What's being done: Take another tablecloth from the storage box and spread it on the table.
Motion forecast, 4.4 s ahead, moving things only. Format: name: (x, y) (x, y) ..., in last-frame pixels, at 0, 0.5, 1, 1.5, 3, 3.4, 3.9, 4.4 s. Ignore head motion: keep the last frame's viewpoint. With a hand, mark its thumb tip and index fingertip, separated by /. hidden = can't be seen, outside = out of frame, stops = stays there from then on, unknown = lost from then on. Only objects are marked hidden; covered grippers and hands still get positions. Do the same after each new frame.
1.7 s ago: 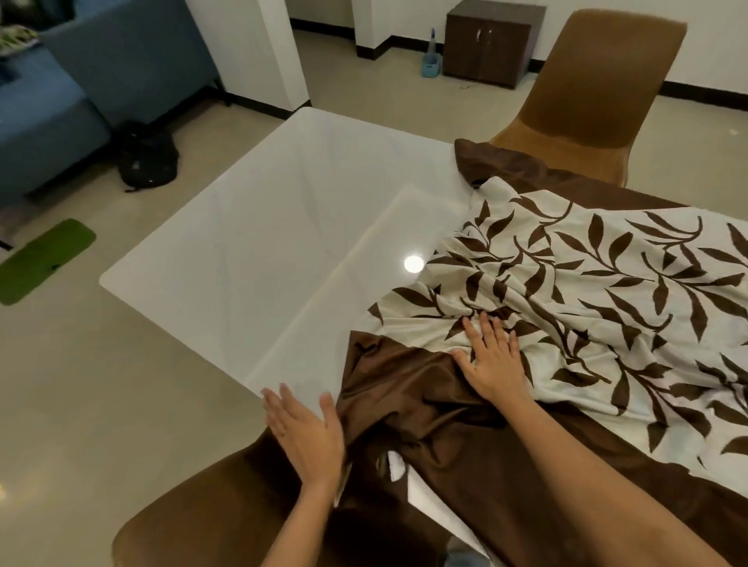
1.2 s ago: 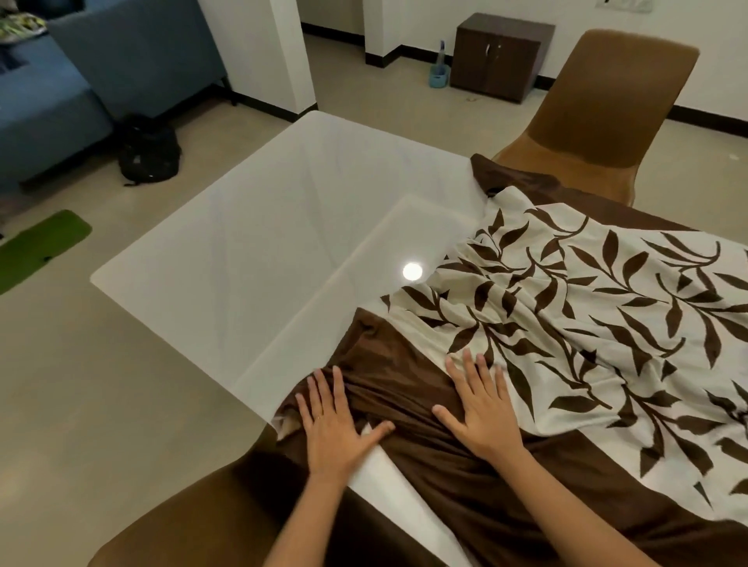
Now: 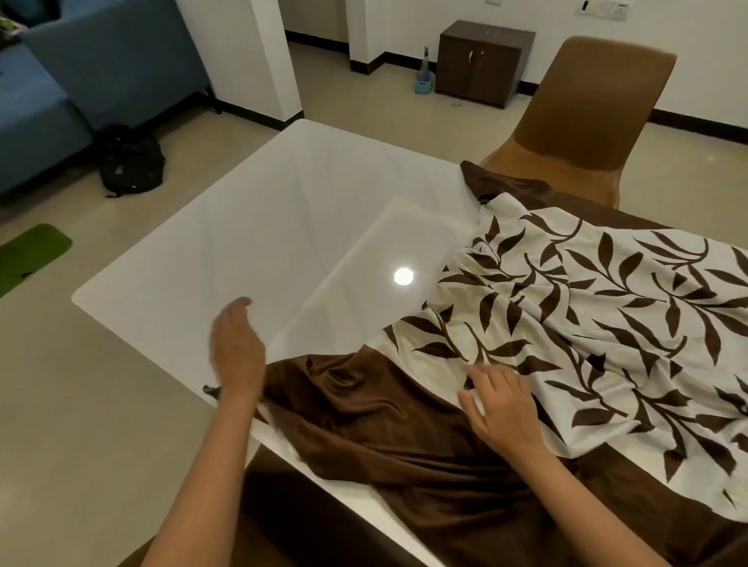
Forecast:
brown and white leaf-patterned tablecloth: (549, 351) (561, 352) (563, 347) (558, 345) (464, 321) (447, 316) (483, 334) (496, 336)
left hand: (262, 332)/(263, 307) (405, 377)/(387, 356) (416, 370)/(417, 383) (350, 283)/(353, 296) (432, 358)/(409, 322) (445, 388)/(428, 347) (328, 384)/(315, 364) (375, 364)/(373, 351)
right hand: (460, 375)/(467, 352) (468, 377)/(484, 339) (468, 343)/(461, 339) (520, 361)/(519, 357) (648, 447)/(696, 450) (623, 364)/(640, 348) (670, 452)/(722, 443) (432, 439)/(443, 385)

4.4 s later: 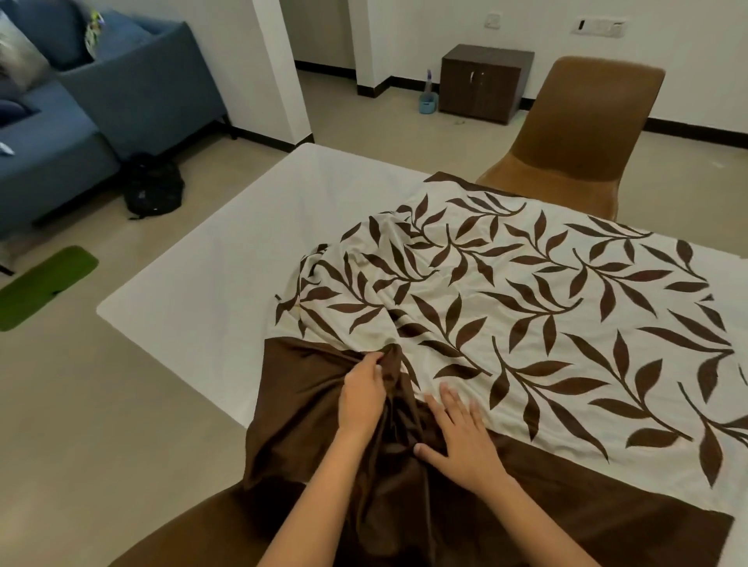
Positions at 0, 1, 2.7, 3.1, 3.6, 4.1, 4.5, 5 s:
brown and white leaf-patterned tablecloth: (479, 339) (485, 348) (469, 339) (458, 321) (457, 319) (446, 317) (437, 317) (451, 319)
left hand: (367, 366)/(366, 354) (256, 350)/(254, 352) (464, 413)/(447, 361) (390, 356)/(378, 324) (478, 415)/(479, 370) (443, 414)/(427, 350) (426, 401)/(410, 343) (384, 333)/(387, 310)
right hand: (420, 437)/(431, 386) (440, 399)/(433, 400) outside (546, 458)/(581, 405) (479, 464)/(499, 416) (542, 538)/(519, 493) (706, 552)/(715, 546) (588, 440)/(643, 426)

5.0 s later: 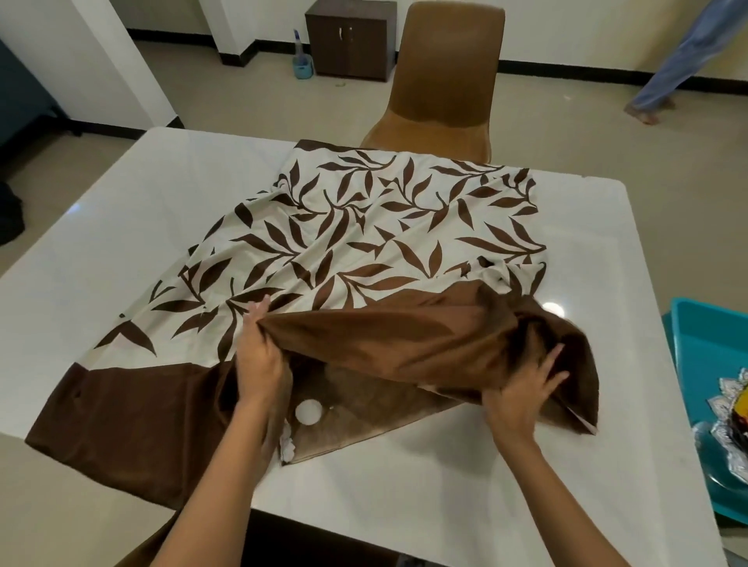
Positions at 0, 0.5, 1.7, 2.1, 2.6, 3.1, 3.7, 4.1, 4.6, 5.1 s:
brown and white leaf-patterned tablecloth: (339, 292) (339, 281) (341, 305) (337, 303) (335, 324) (334, 322) (319, 332) (321, 326) (332, 331) (336, 331)
left hand: (272, 325)/(271, 299) (163, 346)/(147, 342) (193, 361)/(183, 349) (369, 354)/(344, 310) (206, 410)/(195, 370) (351, 340)/(334, 314) (337, 364)/(319, 337) (358, 353)/(331, 323) (332, 316)/(316, 331) (303, 272)/(282, 258)
right hand: (482, 372)/(523, 345) (429, 369)/(450, 358) (616, 390)/(635, 405) (505, 358)/(519, 328) unknown

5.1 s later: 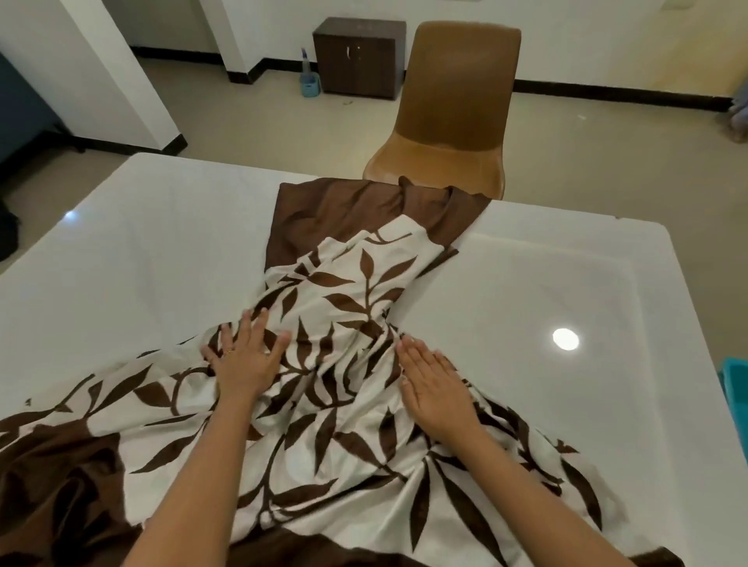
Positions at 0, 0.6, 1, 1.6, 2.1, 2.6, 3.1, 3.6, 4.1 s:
brown and white leaf-patterned tablecloth: (321, 409) (328, 401) (318, 415) (345, 390) (351, 380) (365, 362) (348, 356) (388, 348) (407, 340)
left hand: (285, 334)/(263, 312) (305, 296)/(283, 273) (257, 313)/(207, 308) (293, 251)/(269, 236) (300, 273)/(271, 247) (328, 292)/(284, 281) (273, 268)/(257, 260) (246, 267)/(215, 259) (316, 288)/(282, 272)
right hand: (405, 378)/(403, 343) (381, 317)/(377, 284) (375, 382)/(366, 346) (423, 283)/(424, 258) (436, 276)/(437, 251) (480, 257)/(499, 239) (413, 291)/(403, 269) (546, 257)/(569, 239) (582, 277)/(602, 260)

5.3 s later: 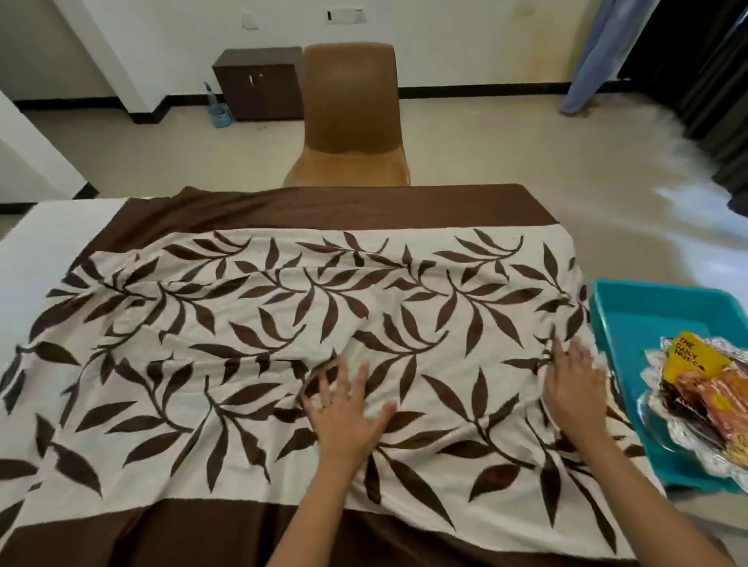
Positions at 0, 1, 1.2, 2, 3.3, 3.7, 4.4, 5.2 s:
brown and white leaf-patterned tablecloth: (327, 357) (323, 374) (321, 375) (193, 431) (65, 416) (72, 406) outside outside
left hand: (388, 399)/(359, 361) (143, 481)/(93, 462) (155, 501)/(103, 481) outside outside outside outside outside
right hand: (548, 365)/(558, 346) (328, 424)/(337, 376) (283, 450)/(291, 399) (94, 506)/(121, 451) (28, 438)/(85, 409) outside/(48, 355) outside outside

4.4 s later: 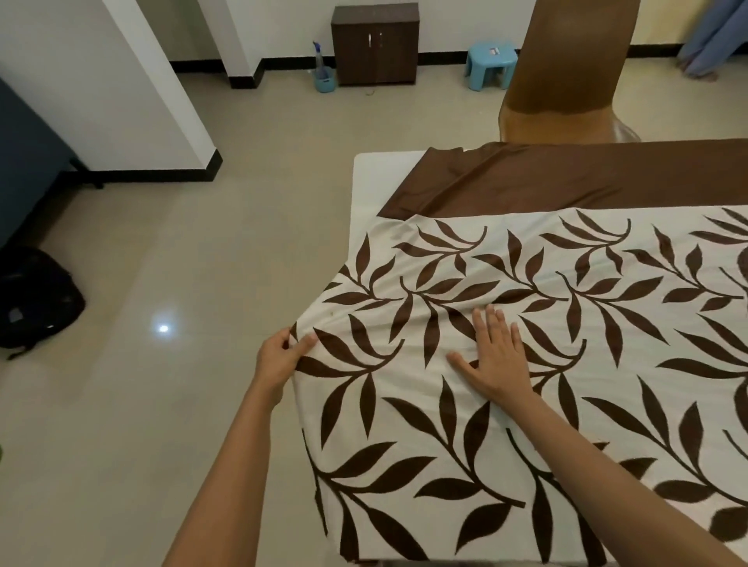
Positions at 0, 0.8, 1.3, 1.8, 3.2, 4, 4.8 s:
brown and white leaf-patterned tablecloth: (538, 345) (527, 353) (541, 337) (538, 318) (520, 279) (494, 266) (484, 244)
left hand: (312, 330)/(312, 333) (293, 322)/(264, 328) (396, 296)/(378, 269) (400, 249)/(376, 222) (357, 152)/(341, 158) (361, 181)/(359, 185) (379, 180)/(360, 167)
right hand: (447, 351)/(475, 308) (432, 351)/(461, 311) (435, 343)/(457, 315) (413, 282)/(438, 254) (409, 278)/(439, 252) (397, 223)/(421, 207) (388, 225)/(414, 210)

